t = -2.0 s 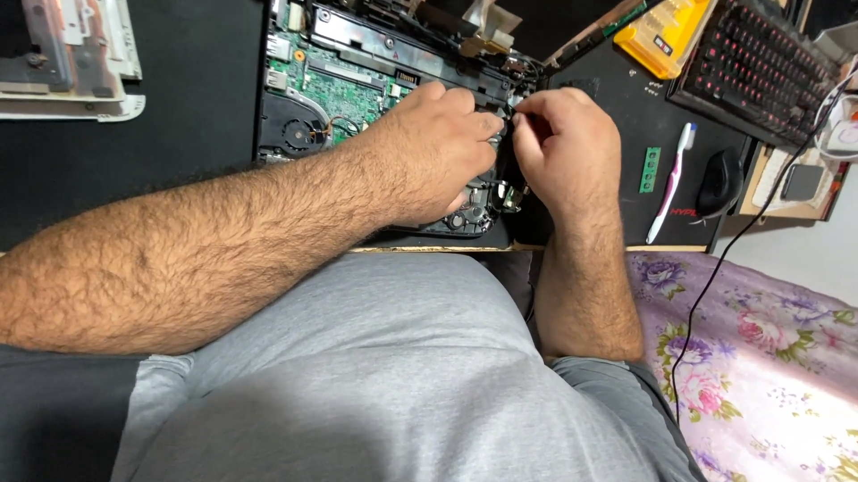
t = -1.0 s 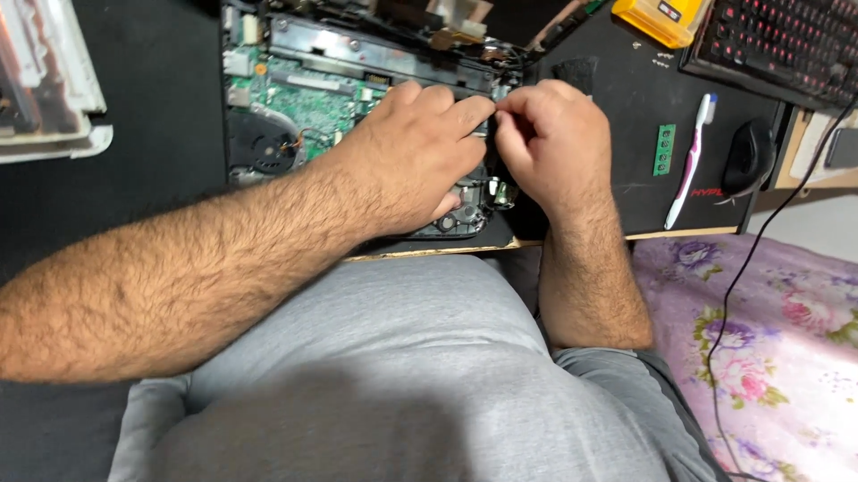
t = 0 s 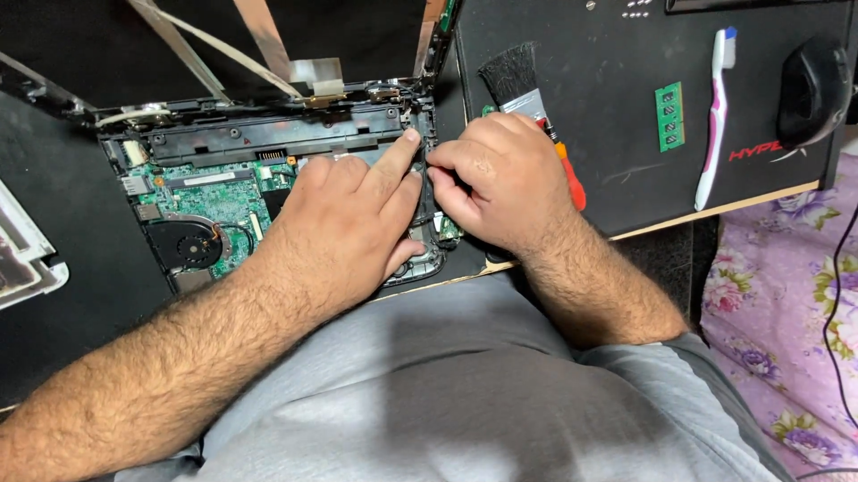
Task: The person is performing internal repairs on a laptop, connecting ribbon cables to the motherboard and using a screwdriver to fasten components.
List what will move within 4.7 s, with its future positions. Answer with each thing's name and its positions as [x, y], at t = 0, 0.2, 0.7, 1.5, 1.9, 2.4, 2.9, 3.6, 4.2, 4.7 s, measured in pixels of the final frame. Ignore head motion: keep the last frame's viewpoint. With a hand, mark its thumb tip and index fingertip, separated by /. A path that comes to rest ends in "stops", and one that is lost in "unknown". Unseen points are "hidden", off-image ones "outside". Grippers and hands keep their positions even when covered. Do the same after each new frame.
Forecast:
left hand: [415, 253]/[408, 180] [420, 249]/[413, 172] [411, 250]/[410, 174] [413, 251]/[409, 175] [420, 252]/[410, 166] [426, 258]/[410, 174] [424, 257]/[409, 178] [426, 255]/[406, 185] [416, 258]/[401, 190] [413, 247]/[402, 196]
right hand: [437, 162]/[438, 165] [436, 161]/[433, 155] [431, 161]/[428, 163] [426, 157]/[416, 130] [427, 152]/[417, 130] [423, 153]/[416, 110] [425, 150]/[417, 112] [425, 116]/[421, 108] [423, 131]/[420, 114] [489, 201]/[479, 191]

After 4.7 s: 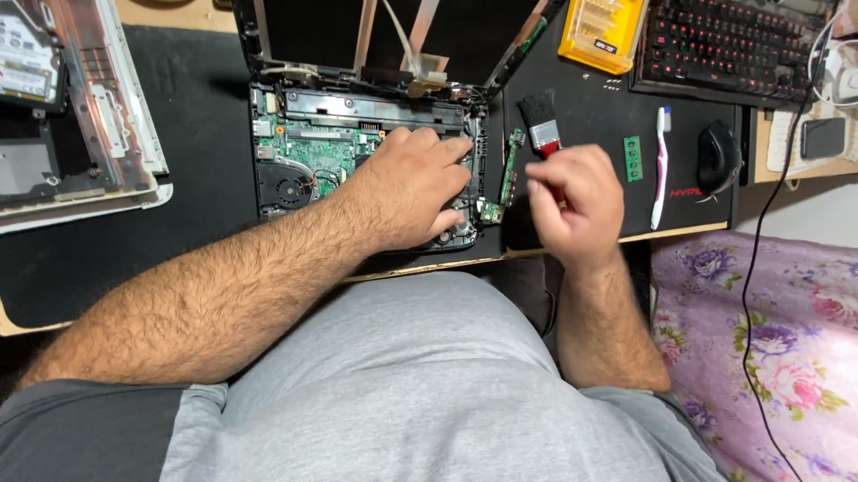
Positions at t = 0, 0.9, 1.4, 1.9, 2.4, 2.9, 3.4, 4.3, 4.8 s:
narrow green port circuit board: [508, 177] [516, 178] [515, 177] [511, 171] [499, 165] [495, 164] [479, 165] stops
left hand: [461, 220]/[457, 179] [455, 207]/[457, 188] [456, 203]/[455, 190] [459, 209]/[459, 188] [470, 230]/[477, 192] [465, 234]/[458, 195] [461, 232]/[449, 200] [457, 230]/[444, 204] [453, 224]/[443, 199]
right hand: [531, 180]/[525, 171] [494, 222]/[503, 221] [490, 218]/[499, 223] [496, 212]/[503, 215] [486, 210]/[488, 213] [480, 214]/[481, 216] [470, 216]/[470, 218] [465, 217]/[473, 211] [499, 193]/[491, 189]

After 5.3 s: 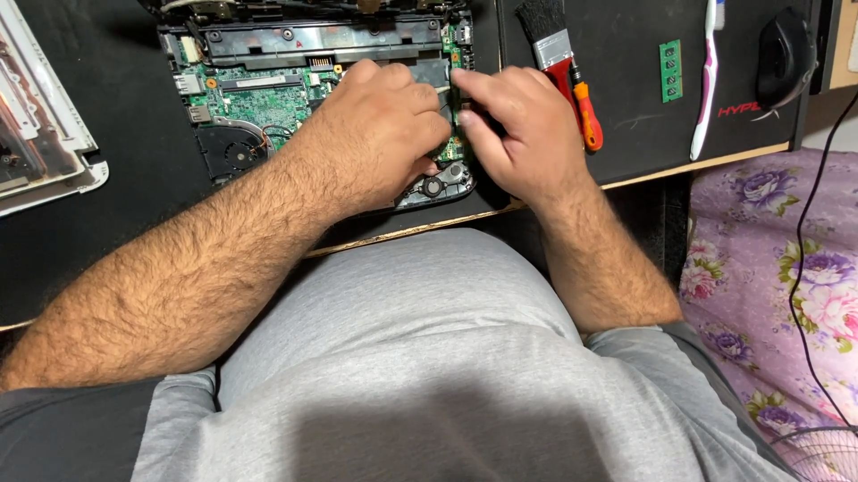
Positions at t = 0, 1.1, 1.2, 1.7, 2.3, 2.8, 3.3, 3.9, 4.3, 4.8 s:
left hand: [432, 167]/[427, 138] [421, 167]/[414, 137] [423, 168]/[415, 138] [421, 159]/[423, 129] [421, 163]/[430, 119] [422, 167]/[423, 137] [419, 166]/[437, 130] [423, 149]/[424, 137] [429, 146]/[416, 138] [423, 161]/[420, 138]
right hand: [465, 113]/[456, 77] [450, 100]/[455, 46] [451, 100]/[456, 45] [452, 97]/[446, 44] [446, 97]/[451, 61] [481, 99]/[479, 93] [503, 89]/[487, 84] [490, 118]/[475, 93] [442, 156]/[458, 144] [436, 154]/[436, 145]

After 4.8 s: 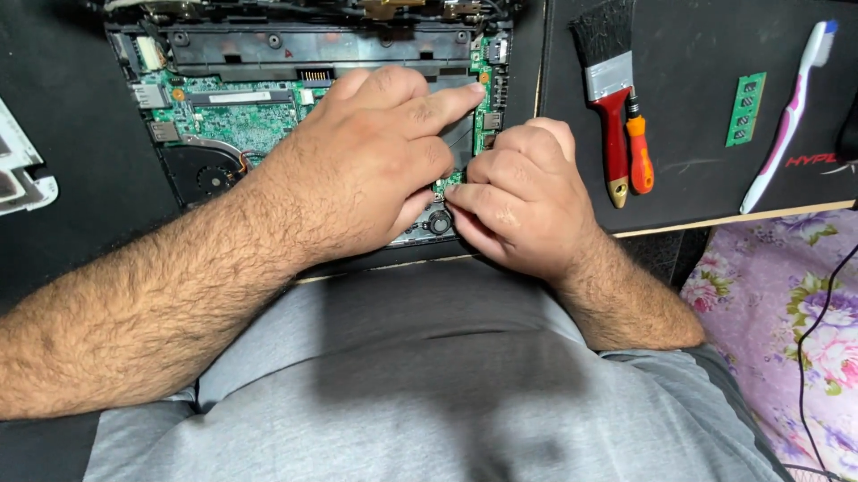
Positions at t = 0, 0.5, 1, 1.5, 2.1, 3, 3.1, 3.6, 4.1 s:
narrow green port circuit board: [484, 115] [486, 115] [480, 125] [474, 121] [474, 114] [472, 107] [471, 107] [467, 122] [475, 118]
left hand: [433, 199]/[433, 173] [427, 195]/[435, 170] [444, 177]/[441, 166] [426, 161]/[436, 157] [431, 147]/[431, 158] [437, 147]/[437, 155] [433, 148]/[435, 157] [424, 169]/[437, 165] [439, 198]/[426, 164]
right hand: [448, 200]/[450, 190] [455, 199]/[449, 204] [448, 202]/[446, 186] [436, 199]/[436, 184] [442, 196]/[442, 177] [430, 197]/[436, 176] [433, 199]/[434, 177] [464, 196]/[464, 191] [462, 198]/[463, 150]

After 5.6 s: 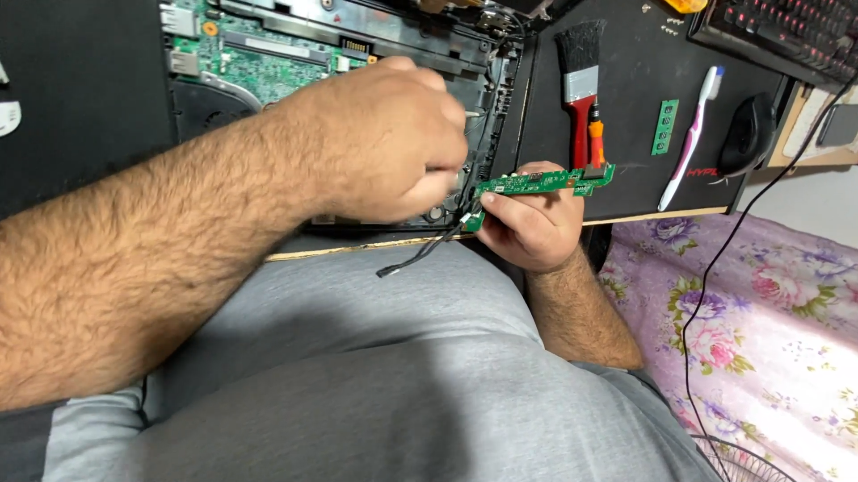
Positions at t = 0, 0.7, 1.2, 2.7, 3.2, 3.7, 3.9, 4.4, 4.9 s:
narrow green port circuit board: [539, 183] [543, 180] [499, 135] [488, 123] [486, 125] [489, 126] [487, 126] stops
left hand: [454, 183]/[425, 174] [445, 181]/[435, 192] [405, 210]/[395, 202] [404, 191]/[390, 191] [451, 209]/[404, 192] [436, 198]/[433, 175] [436, 199]/[432, 169] [447, 189]/[435, 169] [428, 180]/[425, 162]
right hand: [482, 201]/[488, 196] [477, 204]/[492, 195] [474, 195]/[474, 179] [459, 193]/[463, 167] [467, 190]/[486, 184] [469, 189]/[488, 187] [466, 188]/[488, 186] [464, 190]/[491, 185] [463, 185]/[469, 180]

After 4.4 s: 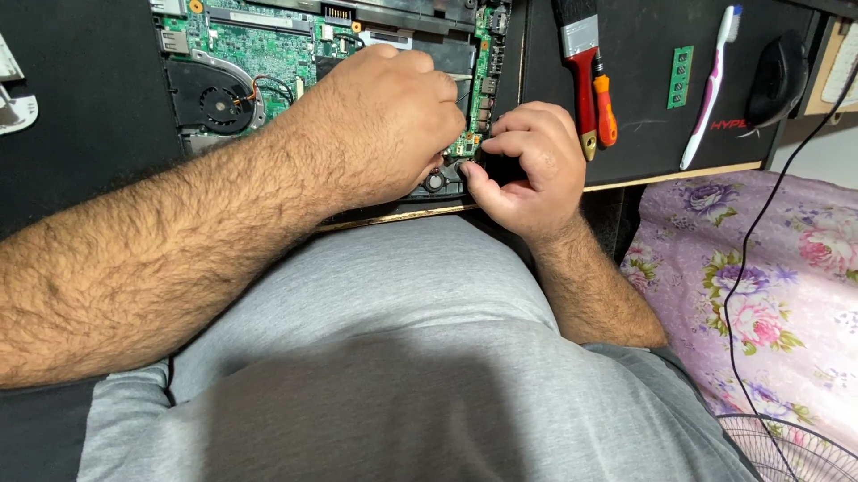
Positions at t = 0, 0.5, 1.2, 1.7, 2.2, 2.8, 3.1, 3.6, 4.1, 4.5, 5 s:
orange-handled screwdriver: [605, 102] [605, 102] [605, 102] [605, 102] [605, 102] [605, 102] [605, 102] [664, 97] [535, 178] [499, 179] [491, 175]
left hand: [446, 157]/[432, 137] [427, 150]/[422, 132] [419, 135]/[417, 137] [420, 137]/[417, 134] [431, 144]/[435, 130] [433, 147]/[437, 133] [427, 145]/[428, 131] [427, 143]/[429, 129] [430, 147]/[428, 130] [426, 141]/[426, 129] [429, 137]/[426, 127]
right hand: [462, 155]/[489, 147] [462, 151]/[467, 145] [450, 151]/[447, 152] [444, 163]/[437, 152] [452, 169]/[443, 160] [605, 112]/[602, 101] [622, 123]/[632, 89] [666, 113]/[675, 83] [525, 186]/[576, 152] [490, 184]/[524, 172] [486, 179]/[515, 166]

